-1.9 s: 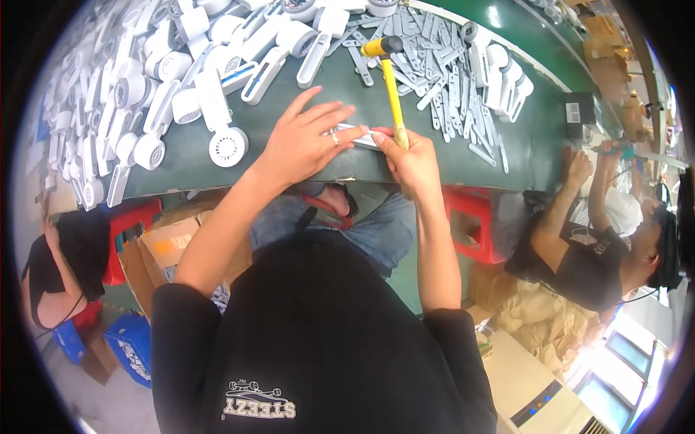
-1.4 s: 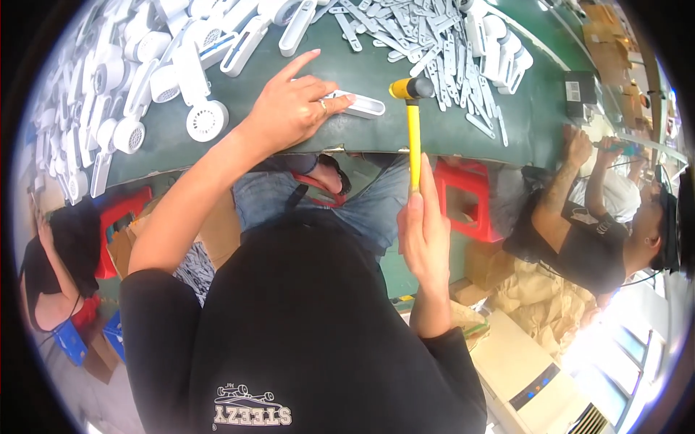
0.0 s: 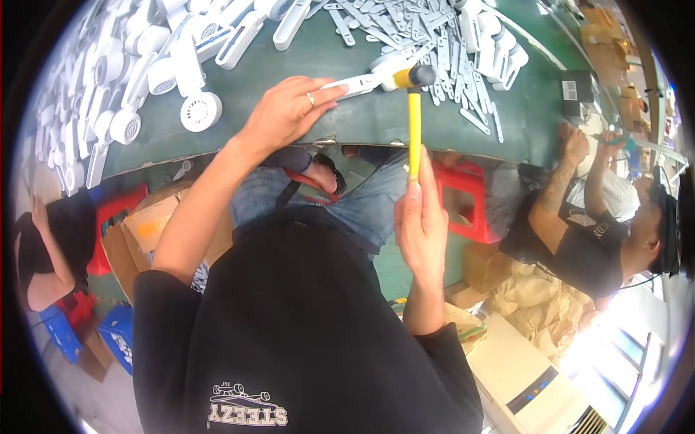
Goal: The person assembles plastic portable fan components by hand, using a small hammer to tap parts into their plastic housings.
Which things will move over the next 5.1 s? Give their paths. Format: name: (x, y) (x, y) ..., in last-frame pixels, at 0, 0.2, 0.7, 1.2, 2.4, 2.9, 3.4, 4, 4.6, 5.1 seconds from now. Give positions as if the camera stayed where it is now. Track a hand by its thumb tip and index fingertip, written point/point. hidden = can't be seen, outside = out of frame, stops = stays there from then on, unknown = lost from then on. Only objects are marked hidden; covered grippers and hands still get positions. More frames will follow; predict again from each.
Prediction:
yellow-handled mallet: (414, 125) (419, 117) (366, 124) (521, 76) (409, 99) (447, 81) (456, 86) (427, 65) (353, 58) (385, 60)
white portable fan: (513, 66) (513, 66) (513, 66) (513, 66) (348, 103) (322, 93) (322, 93) (332, 92) stops
gray plastic cover strip: (347, 87) (344, 90) (332, 91) (342, 90) hidden hidden hidden hidden hidden hidden
gray plastic cover strip: hidden hidden hidden hidden hidden hidden (353, 50) (360, 99) (342, 96) (347, 97)
left hand: (330, 108)/(347, 89) (328, 108)/(340, 88) (331, 103)/(318, 42) (326, 105)/(335, 77) unknown
right hand: (412, 189)/(420, 153) (404, 190)/(420, 151) (375, 183)/(382, 144) (498, 92)/(509, 96) (386, 127)/(386, 115) (412, 107)/(414, 91) (416, 109)/(415, 95) (388, 105)/(386, 107) (357, 96)/(366, 95) (365, 98)/(366, 101)

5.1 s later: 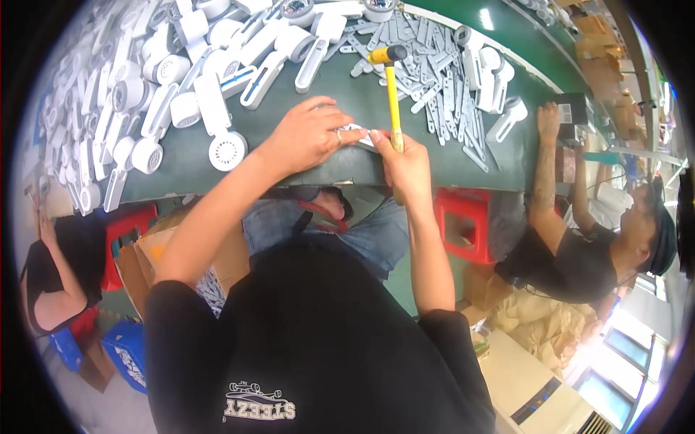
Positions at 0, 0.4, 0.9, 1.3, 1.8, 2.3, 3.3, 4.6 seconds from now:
yellow-handled mallet: (393, 100) (415, 173) (400, 176) (446, 163) (396, 150) (416, 155) (486, 142) (409, 106)
white portable fan: (345, 132) (350, 132) (353, 132) (375, 122) (370, 117) (372, 118) (366, 123) hidden
white portable fan: (507, 118) (507, 118) (507, 118) (507, 118) (507, 118) (507, 118) (507, 118) (340, 139)
gray plastic cover strip: (359, 137) (366, 137) (366, 139) (359, 143) (351, 125) (352, 126) (342, 131) hidden
left hand: (344, 141)/(362, 134) (342, 139)/(360, 132) (343, 138)/(362, 132) (353, 144)/(370, 134) (337, 143)/(349, 129) (338, 142)/(349, 127) (332, 144)/(330, 112) (113, 75)/(107, 59)
right hand: (375, 137)/(375, 138) (405, 224)/(416, 192) (402, 222)/(412, 191) (434, 224)/(444, 192) (399, 215)/(409, 184) (404, 226)/(418, 191) (449, 177)/(477, 161) (394, 151)/(398, 133)

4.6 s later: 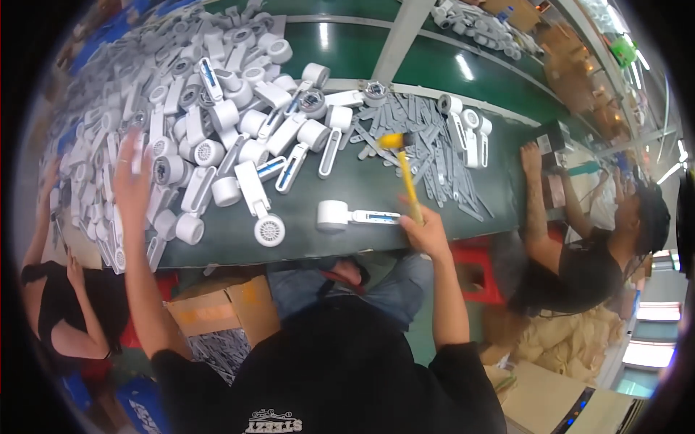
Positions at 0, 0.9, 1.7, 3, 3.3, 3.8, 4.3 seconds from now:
yellow-handled mallet: (407, 179) (426, 170) (396, 168) (421, 224) (411, 242) (434, 230) (427, 229)
white portable fan: (355, 216) (342, 217) (348, 217) (358, 212) (362, 213) (372, 213) (385, 204)
gray plastic cover strip: hidden hidden (369, 217) (375, 214) (378, 215) (383, 228) (370, 212)
left hand: (144, 152)/(137, 134) (336, 135)/(335, 134) (355, 223)/(354, 190) (361, 221)/(372, 215) (362, 220)/(373, 215) (366, 216)/(384, 213) (358, 228)/(367, 215)
right hand: (401, 220)/(402, 203) (405, 205)/(401, 194) (387, 214)/(385, 210) (429, 268)/(431, 243) (419, 284)/(421, 261) (433, 275)/(432, 252) (427, 282)/(431, 252)

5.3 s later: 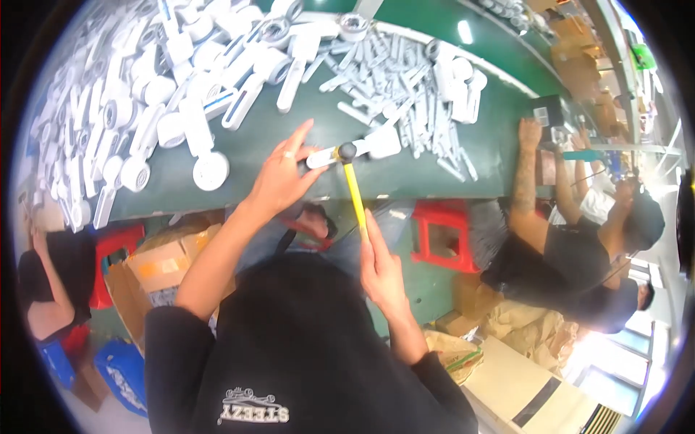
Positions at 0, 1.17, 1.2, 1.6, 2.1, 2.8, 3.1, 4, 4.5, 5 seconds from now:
yellow-handled mallet: (354, 190) (400, 140) (382, 134) (356, 119) (436, 124) (407, 111) (417, 121) (351, 107) (375, 124) (364, 189)
white portable fan: (359, 148) (45, 116) hidden hidden hidden hidden hidden hidden hidden hidden
white portable fan: (475, 94) (338, 161) (320, 160) (299, 157) (301, 159) (301, 159) (305, 159) (311, 151) stops
gray plastic cover strip: hidden hidden hidden hidden (359, 123) (331, 147) (353, 155) (330, 156) stops
left hand: (320, 170)/(312, 124) (57, 116)/(51, 119) (64, 110)/(58, 112) unknown
right hand: (366, 246)/(375, 214) (392, 182)/(393, 173) (384, 187)/(385, 178) (353, 167)/(354, 151) (396, 146)/(393, 135) (359, 160)/(355, 151) (373, 165)/(370, 170) (346, 155)/(343, 150) (369, 179)/(372, 160) (378, 246)/(384, 217)

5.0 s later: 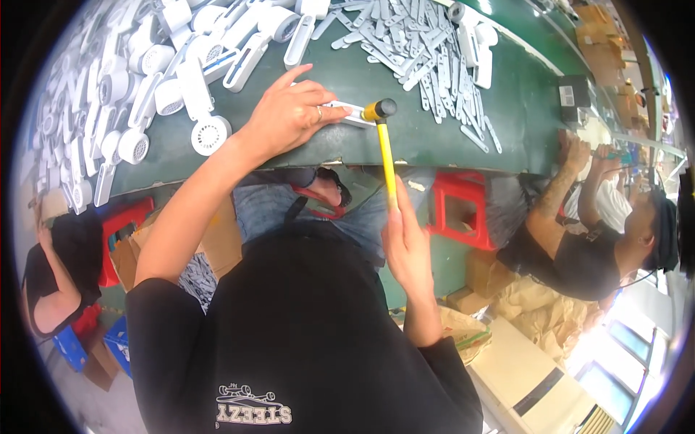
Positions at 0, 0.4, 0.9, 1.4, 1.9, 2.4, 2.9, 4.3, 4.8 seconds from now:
yellow-handled mallet: (387, 152) (386, 153) (435, 147) (431, 139) (414, 132) (425, 127) (401, 148) (382, 99) (450, 78)
white portable fan: (333, 110) (335, 107) (374, 100) (385, 98) (381, 99) (389, 98) (386, 102) hidden hidden
white portable fan: (484, 54) (484, 54) (484, 54) (484, 54) (484, 54) (484, 54) (484, 54) (330, 128) (331, 116)
gray plastic cover strip: (351, 114) (353, 111) (348, 123) (366, 107) (362, 107) (370, 106) (361, 112) hidden hidden
left hand: (330, 118)/(350, 110) (332, 118)/(349, 110) (346, 116)/(369, 117) (348, 124)/(365, 107) (351, 128)/(366, 110) (352, 126)/(367, 108) (356, 126)/(344, 76) (60, 111)/(58, 115) (230, 57)/(235, 38)
right hand: (399, 216)/(407, 184) (397, 215)/(405, 183) (428, 205)/(433, 175) (419, 202)/(433, 169) (407, 200)/(423, 164) (408, 190)/(422, 158) (393, 207)/(404, 172) (388, 142)/(403, 164) (411, 113)/(409, 104)

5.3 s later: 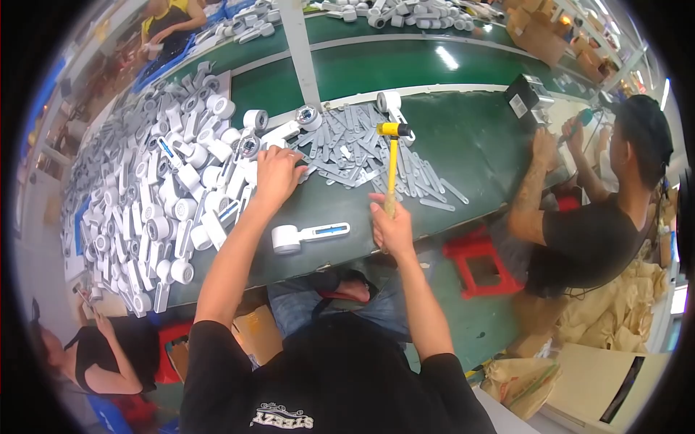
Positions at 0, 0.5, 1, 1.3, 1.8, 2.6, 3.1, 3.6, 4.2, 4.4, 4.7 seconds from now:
yellow-handled mallet: (393, 168) (393, 167) (369, 193) (352, 183) (326, 196) (352, 185) (368, 249) (366, 249) (373, 227) (365, 227) (351, 230)
white portable fan: (307, 234) (307, 234) (311, 234) (311, 230) (311, 227) (320, 225) (320, 226) (320, 224) (341, 205) stops
gray plastic cover strip: hidden (342, 180) (337, 235) (329, 230) (324, 228) (334, 227) (333, 226) (333, 225) (325, 210) (321, 212) (321, 215)
left hand: (307, 174)/(305, 163) (331, 185)/(332, 175) (319, 240)/(316, 223) (309, 240)/(305, 218) (312, 237)/(308, 223) (317, 236)/(329, 229) (318, 233)/(327, 226) (315, 229)/(324, 223) (319, 228)/(322, 208) (319, 223)/(311, 193) (320, 226)/(295, 183)
right hand: (372, 206)/(369, 198) (371, 205)/(369, 195) (356, 233)/(357, 233) (350, 226)/(350, 222) (338, 227)/(341, 222) (348, 227)/(350, 222) (377, 291)/(382, 265) (379, 293)/(382, 267) (383, 270)/(387, 246) (378, 276)/(381, 247) (362, 276)/(364, 247)

